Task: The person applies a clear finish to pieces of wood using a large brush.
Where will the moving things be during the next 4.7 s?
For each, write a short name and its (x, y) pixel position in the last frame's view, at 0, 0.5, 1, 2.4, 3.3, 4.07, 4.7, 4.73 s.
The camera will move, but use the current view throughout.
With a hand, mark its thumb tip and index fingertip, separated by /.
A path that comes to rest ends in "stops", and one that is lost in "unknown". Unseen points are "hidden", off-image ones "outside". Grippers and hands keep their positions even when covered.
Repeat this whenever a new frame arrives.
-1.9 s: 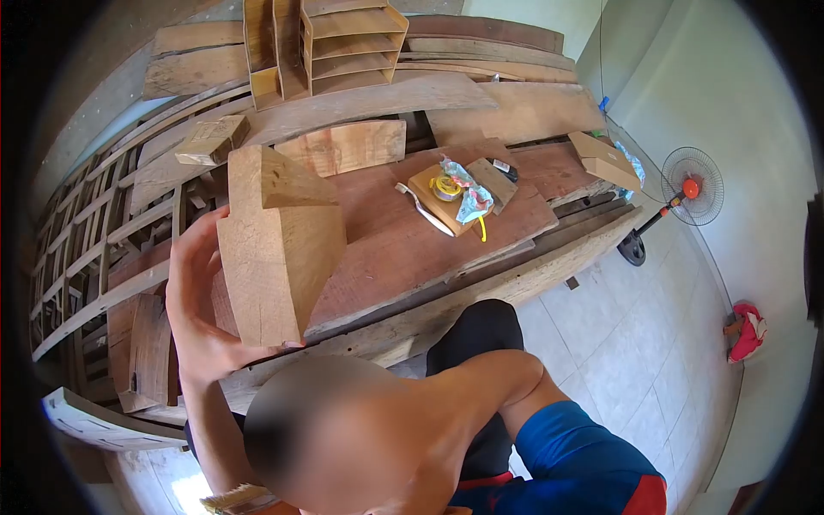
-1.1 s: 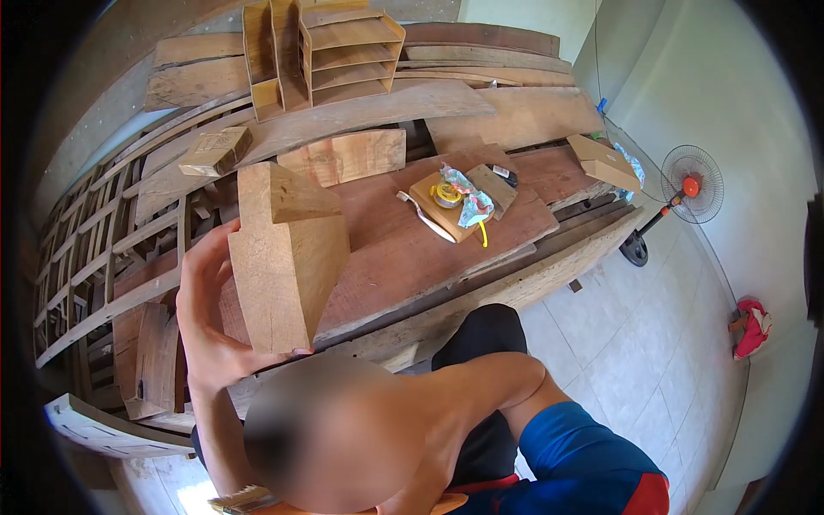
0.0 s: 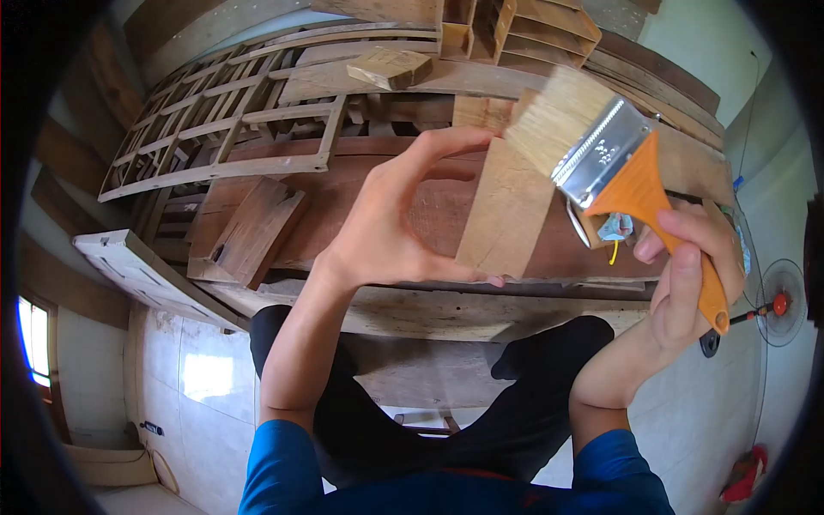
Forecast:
notched light wooden plank: (510, 200) (514, 176) (505, 208) (505, 203) (497, 216) (518, 167) (512, 174) (500, 202)
wide orange-handled paintbrush: (621, 174) (575, 258) (621, 172) (620, 161) (585, 207) (580, 271) (607, 262) (616, 216)
right hand: (669, 274)/(653, 241) (663, 240)/(643, 222) (689, 209)/(668, 203) (654, 244)/(643, 229) (640, 269)/(632, 238) (639, 291)/(631, 262) (662, 310)/(653, 282) (663, 300)/(653, 272)

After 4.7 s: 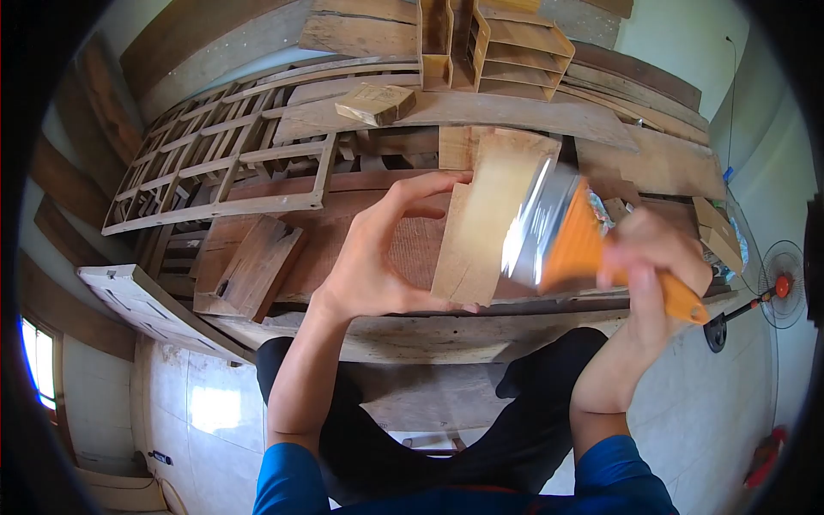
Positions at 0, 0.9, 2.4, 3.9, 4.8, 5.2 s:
notched light wooden plank: (470, 232) (465, 259) (475, 238) (429, 175) (433, 157) (401, 147)
wide orange-handled paintbrush: (569, 234) (546, 219) (573, 193) (524, 205) (521, 186) (488, 181)
left hand: (465, 300)/(456, 176) (461, 297)/(451, 172) (464, 301)/(455, 177) (444, 260)/(383, 124) (417, 213)/(364, 121) (360, 184)/(349, 119)
right hand: (621, 305)/(611, 281) (589, 289)/(581, 258) (611, 269)/(602, 239) (568, 182)/(543, 192) (565, 182)/(541, 176) (532, 196)/(511, 177)

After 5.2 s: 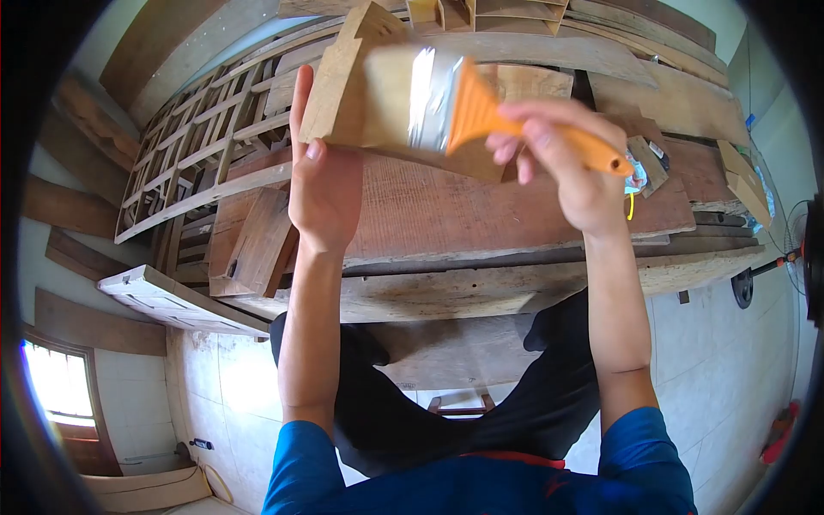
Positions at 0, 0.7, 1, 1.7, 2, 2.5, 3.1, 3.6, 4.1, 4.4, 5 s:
notched light wooden plank: (367, 88) (387, 106) (376, 100) (368, 129) (367, 127) (386, 132) (414, 126) (411, 147) (421, 129) (411, 127) (410, 140)
wide orange-handled paintbrush: (474, 109) (446, 171) (455, 147) (444, 145) (441, 138) (471, 101) (536, 137) (501, 89) (544, 141) (539, 118) (554, 115)
left hand: (318, 138)/(308, 71) (302, 128)/(302, 74) (298, 128)/(303, 74) (285, 144)/(280, 94) (310, 135)/(276, 99) (324, 138)/(283, 92) (306, 129)/(287, 99) (355, 149)/(311, 91) (332, 140)/(301, 94) (333, 142)/(302, 94) (353, 181)/(323, 92)
right hand: (532, 124)/(503, 103) (488, 182)/(466, 162) (497, 172)/(474, 152) (468, 179)/(457, 152) (469, 182)/(455, 154) (498, 135)/(483, 101) (536, 131)/(535, 134) (565, 127)/(532, 90) (548, 133)/(544, 136) (546, 107)/(538, 110) (587, 106)/(564, 102)

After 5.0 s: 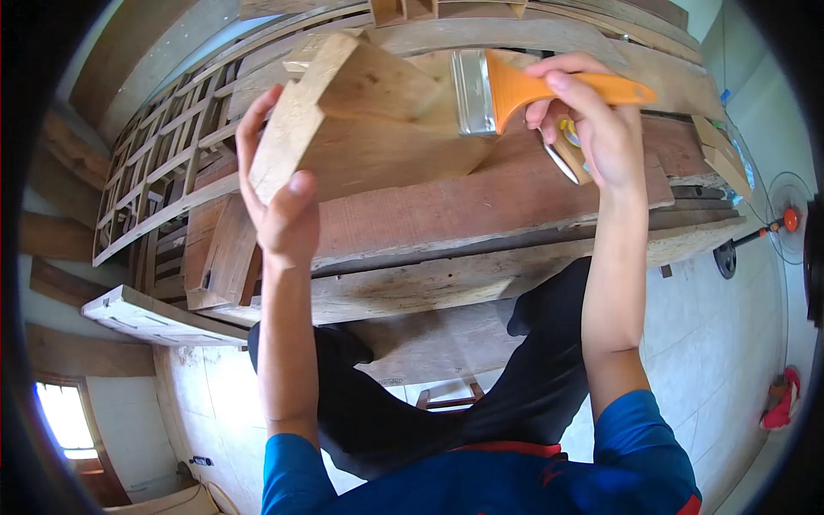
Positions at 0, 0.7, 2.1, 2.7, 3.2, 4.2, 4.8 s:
notched light wooden plank: (360, 129) (368, 175) (358, 155) (383, 118) (355, 112) (359, 110) (346, 113)
wide orange-handled paintbrush: (515, 90) (547, 114) (519, 76) (545, 112) (440, 62) (493, 123) (480, 118)
left hand: (301, 177)/(271, 89) (326, 235)/(312, 89) (301, 192)/(286, 81) (236, 143)/(264, 106) (251, 132)/(264, 105) (262, 125)/(261, 102) (260, 130)/(252, 108)
right hand: (550, 78)/(525, 76) (629, 60)/(572, 57) (608, 66)/(552, 40) (547, 99)/(546, 106) (491, 108)/(463, 62) (498, 109)/(495, 115) (494, 124)/(482, 120)

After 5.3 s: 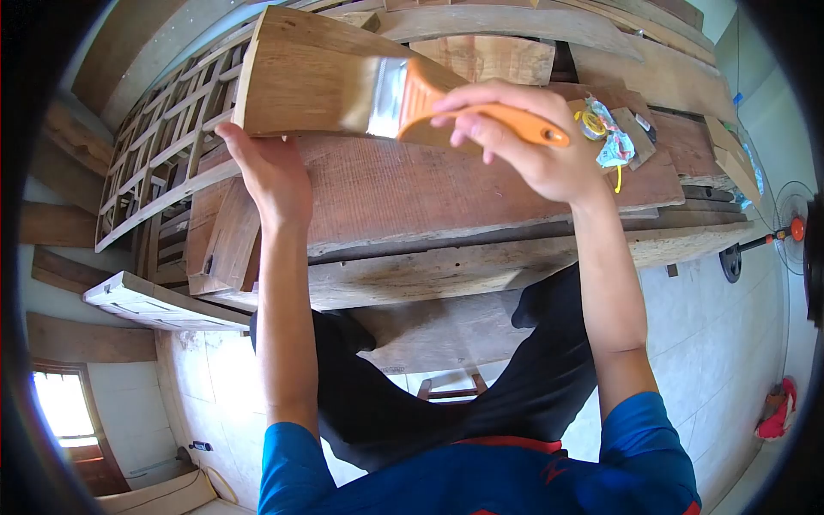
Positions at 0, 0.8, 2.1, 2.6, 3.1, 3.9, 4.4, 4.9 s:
notched light wooden plank: (345, 77) (343, 59) (338, 84) (343, 82) (342, 85) (349, 89) stops
wide orange-handled paintbrush: (431, 103) (411, 117) (431, 81) (444, 133) (455, 114) (472, 95) (485, 129) (484, 122)
left hand: (214, 131)/(253, 87) (242, 129)/(282, 91) (239, 120)/(273, 83) (228, 121)/(264, 88) (223, 122)/(262, 89) (220, 125)/(258, 94) stops
right hand: (473, 124)/(440, 107) (469, 154)/(440, 124) (481, 111)/(451, 92) (479, 124)/(455, 116) (481, 111)/(462, 107) (488, 107)/(471, 102) (500, 117)/(489, 118) (491, 124)/(485, 122)

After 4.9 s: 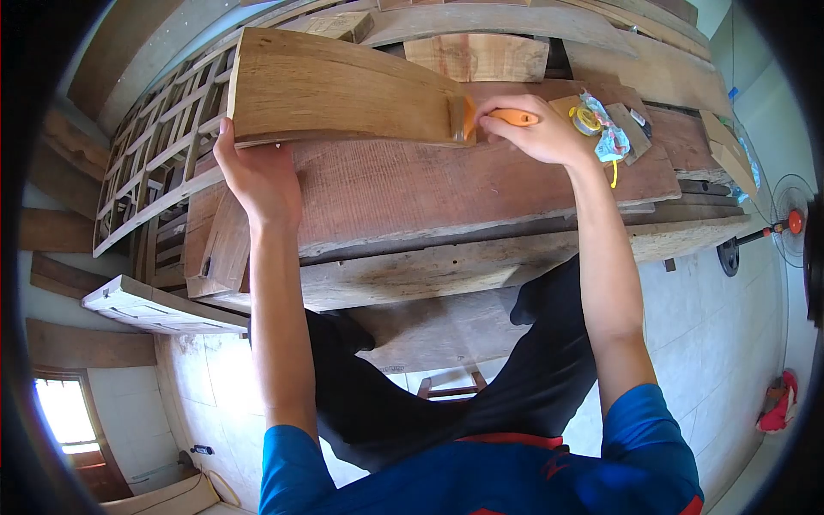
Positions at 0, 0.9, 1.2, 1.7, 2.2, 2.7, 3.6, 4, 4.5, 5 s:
notched light wooden plank: (345, 90) (351, 93) (361, 96) (369, 95) (367, 96) (351, 114) (343, 106) (367, 93) (372, 122) (382, 143)
wide orange-handled paintbrush: (479, 118) (488, 80) (460, 45) (514, 96) (498, 70) (510, 82) (491, 54) (527, 104) (541, 75) (546, 89)
left hand: (215, 125)/(254, 94) (216, 138)/(251, 99) (253, 142)/(270, 103) (241, 128)/(264, 94) (271, 138)/(287, 90) (271, 137)/(289, 87) (296, 155)/(305, 89) (262, 148)/(284, 91) (270, 194)/(297, 104) (290, 215)/(326, 114)
right hand: (486, 120)/(480, 118) (506, 75)/(491, 78) (509, 72)/(474, 55) (522, 93)/(512, 94) (544, 64)/(515, 62) (532, 73)/(519, 77) (571, 66)/(524, 52) (537, 96)/(531, 103) (601, 34)/(558, 59) (584, 46)/(563, 72)

